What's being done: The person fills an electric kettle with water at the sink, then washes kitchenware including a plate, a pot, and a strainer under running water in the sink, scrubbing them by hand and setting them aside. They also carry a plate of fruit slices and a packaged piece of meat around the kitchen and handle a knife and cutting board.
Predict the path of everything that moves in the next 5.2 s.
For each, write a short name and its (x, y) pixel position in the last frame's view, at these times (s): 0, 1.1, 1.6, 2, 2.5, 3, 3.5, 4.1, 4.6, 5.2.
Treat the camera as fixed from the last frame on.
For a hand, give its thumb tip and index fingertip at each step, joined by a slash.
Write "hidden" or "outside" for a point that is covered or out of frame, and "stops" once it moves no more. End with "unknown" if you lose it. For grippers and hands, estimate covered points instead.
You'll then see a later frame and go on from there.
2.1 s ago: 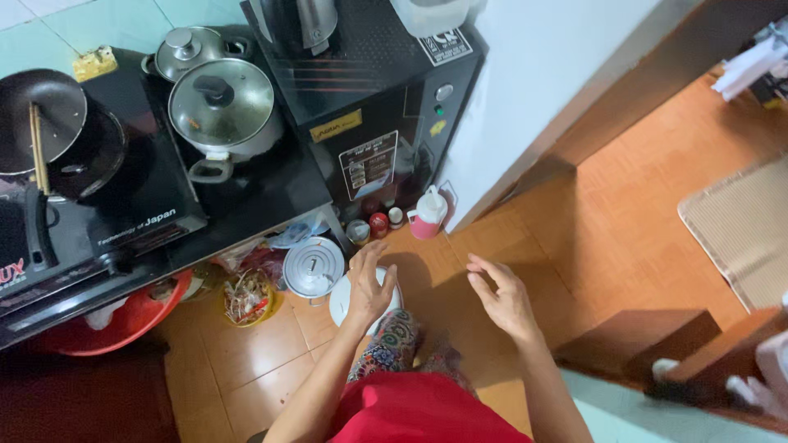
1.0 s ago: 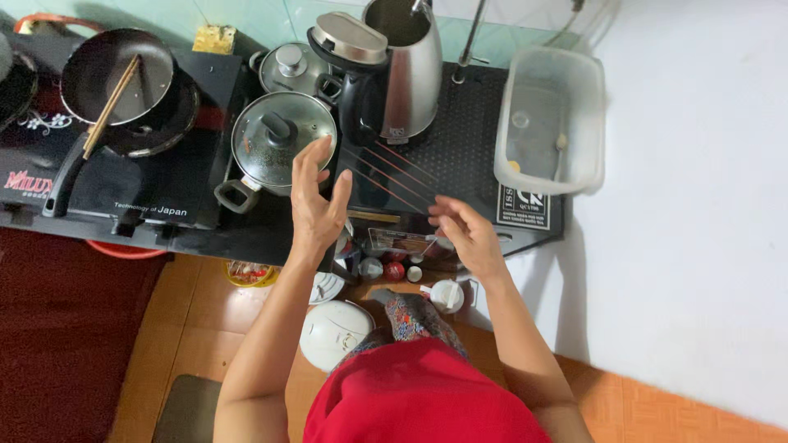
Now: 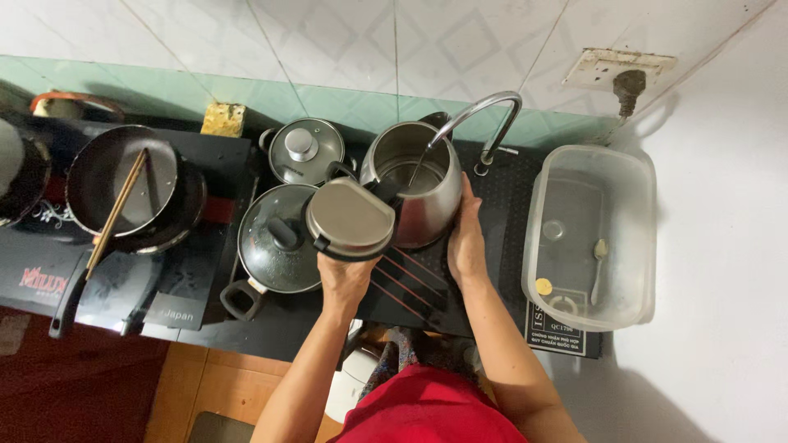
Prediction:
stainless steel electric kettle: (406, 187) (413, 190) (415, 187) (422, 186) (422, 186) (422, 186) (422, 186) (422, 186) (426, 179) (423, 177)
left hand: (381, 243)/(372, 231) (365, 258)/(362, 244) (379, 252)/(369, 234) (390, 242)/(342, 204) (391, 244)/(333, 206) (397, 220)/(344, 187) (395, 224)/(350, 192) (396, 212)/(382, 191) (389, 209)/(383, 202) (386, 219)/(384, 207)
right hand: (480, 200)/(462, 173) (487, 213)/(474, 175) (490, 211)/(477, 180) (504, 235)/(504, 206) (497, 225)/(508, 200) (480, 253)/(495, 223) (465, 270)/(469, 247) (469, 252)/(466, 232) (480, 244)/(477, 226) (424, 230)/(497, 165)

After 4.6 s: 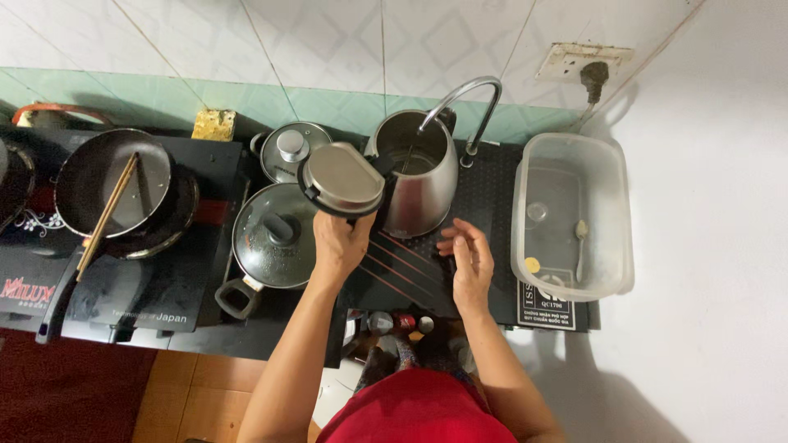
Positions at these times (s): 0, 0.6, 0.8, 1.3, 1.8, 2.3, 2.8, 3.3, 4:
right hand: (460, 236)/(456, 220) (407, 223)/(470, 160) (408, 224)/(468, 161) (407, 223)/(466, 159) (410, 222)/(465, 159) (412, 221)/(466, 160) (413, 220)/(466, 158) (417, 219)/(467, 160) (493, 146)/(506, 146)

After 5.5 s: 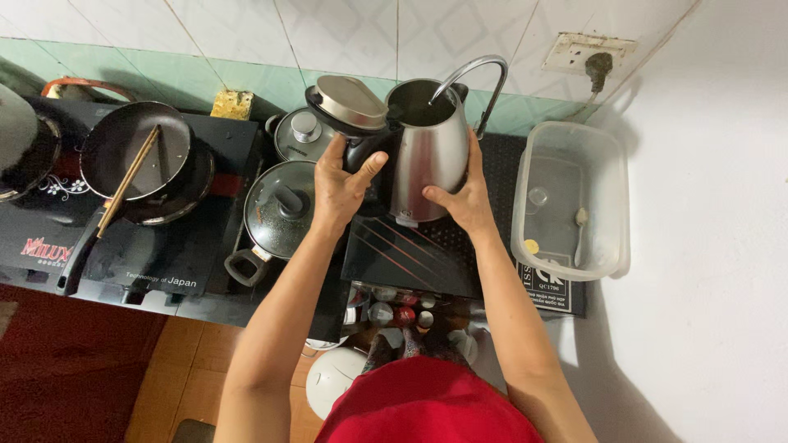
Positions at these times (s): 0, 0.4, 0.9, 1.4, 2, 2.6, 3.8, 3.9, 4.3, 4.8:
stainless steel electric kettle: (421, 154) (422, 176) (418, 198) (325, 281) outside outside outside outside outside outside
left hand: (387, 153)/(370, 138) (387, 149)/(370, 129) (377, 204)/(364, 188) (301, 356)/(289, 336) outside outside outside outside outside outside
right hand: (424, 192)/(467, 125) (420, 205)/(469, 151) (419, 246)/(472, 179) (346, 334)/(376, 222) outside outside outside outside outside outside

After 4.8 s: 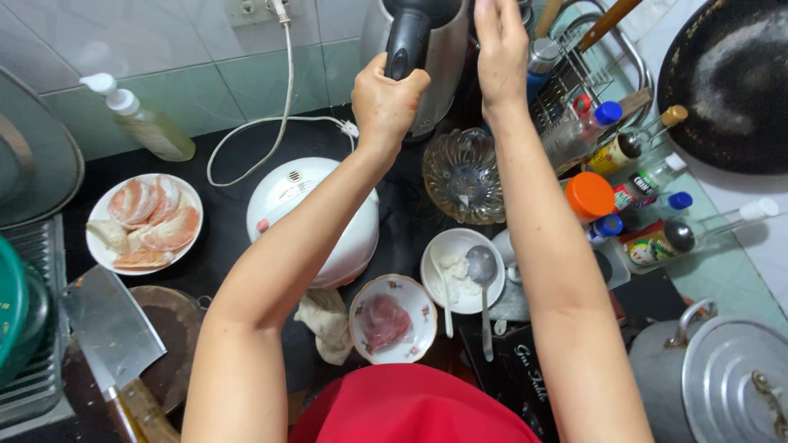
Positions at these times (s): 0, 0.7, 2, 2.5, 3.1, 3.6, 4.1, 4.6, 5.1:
stainless steel electric kettle: (412, 52) (416, 55) (412, 80) (363, 94) (354, 83) (354, 83) (354, 83) (371, 90) (381, 93)
white plug with black cord: (350, 129) (350, 129) (350, 129) (350, 129) (350, 129) (357, 147) (320, 41) (187, 49) (171, 59)
left hand: (418, 76)/(406, 84) (425, 68)/(409, 73) (358, 141)/(340, 102) (265, 213)/(247, 183) (225, 241)/(211, 220) (243, 213)/(235, 192) (338, 87)/(327, 72) (219, 53)/(204, 58) (185, 73)/(172, 54)
right hand: (488, 10)/outside (502, 51)/(491, 43) (410, 101)/(457, 56) (406, 111)/(417, 55) (342, 160)/(339, 132) (355, 166)/(372, 148) (318, 59)/(336, 60) (395, 103)/(417, 103) (407, 118)/(429, 115)

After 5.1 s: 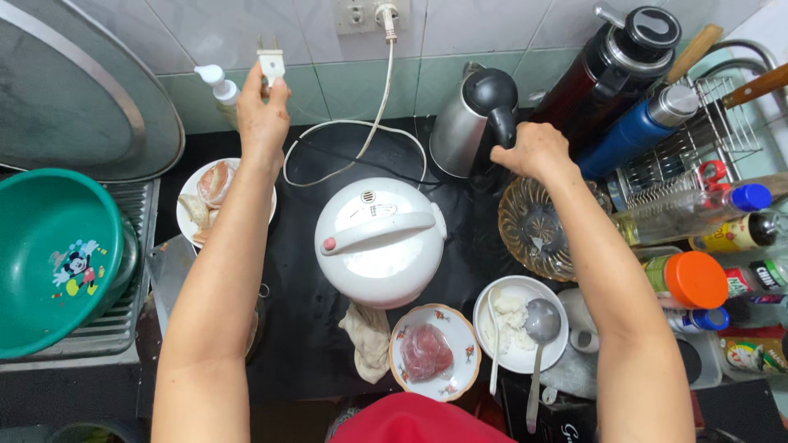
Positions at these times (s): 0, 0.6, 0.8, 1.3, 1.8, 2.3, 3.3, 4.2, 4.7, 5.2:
white plug with black cord: (271, 64) (346, 34) (354, 30) (352, 23) (354, 13) (355, 20) hidden hidden hidden hidden
left hand: (280, 79)/(273, 58) (352, 49)/(338, 56) (354, 50)/(342, 54) (351, 47)/(340, 55) (363, 25)/(352, 39) (388, 83)/(367, 58) (289, 327)/(287, 311) outside outside outside
right hand: (496, 151)/(521, 150) (472, 157)/(491, 155) (471, 156)/(492, 153) (480, 161)/(499, 155) (482, 162)/(501, 155) (517, 142)/(505, 153) (369, 192)/(370, 171) (75, 425)/(86, 402) outside/(6, 392) outside

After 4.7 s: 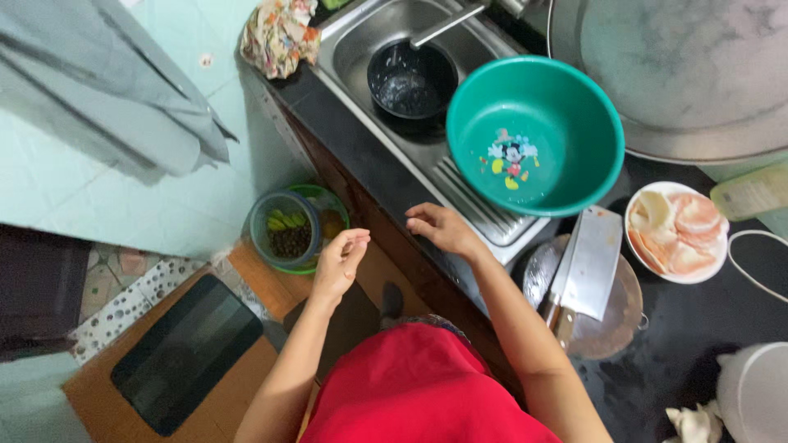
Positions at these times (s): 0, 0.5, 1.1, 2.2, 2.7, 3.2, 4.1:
left hand: (364, 240)/(367, 231) (364, 150)/(367, 144) (375, 98)/(379, 91) (359, 71)/(356, 52) (365, 79)/(361, 65) stops
right hand: (412, 223)/(410, 214) (390, 154)/(386, 152) (456, 143)/(438, 143) outside outside outside outside

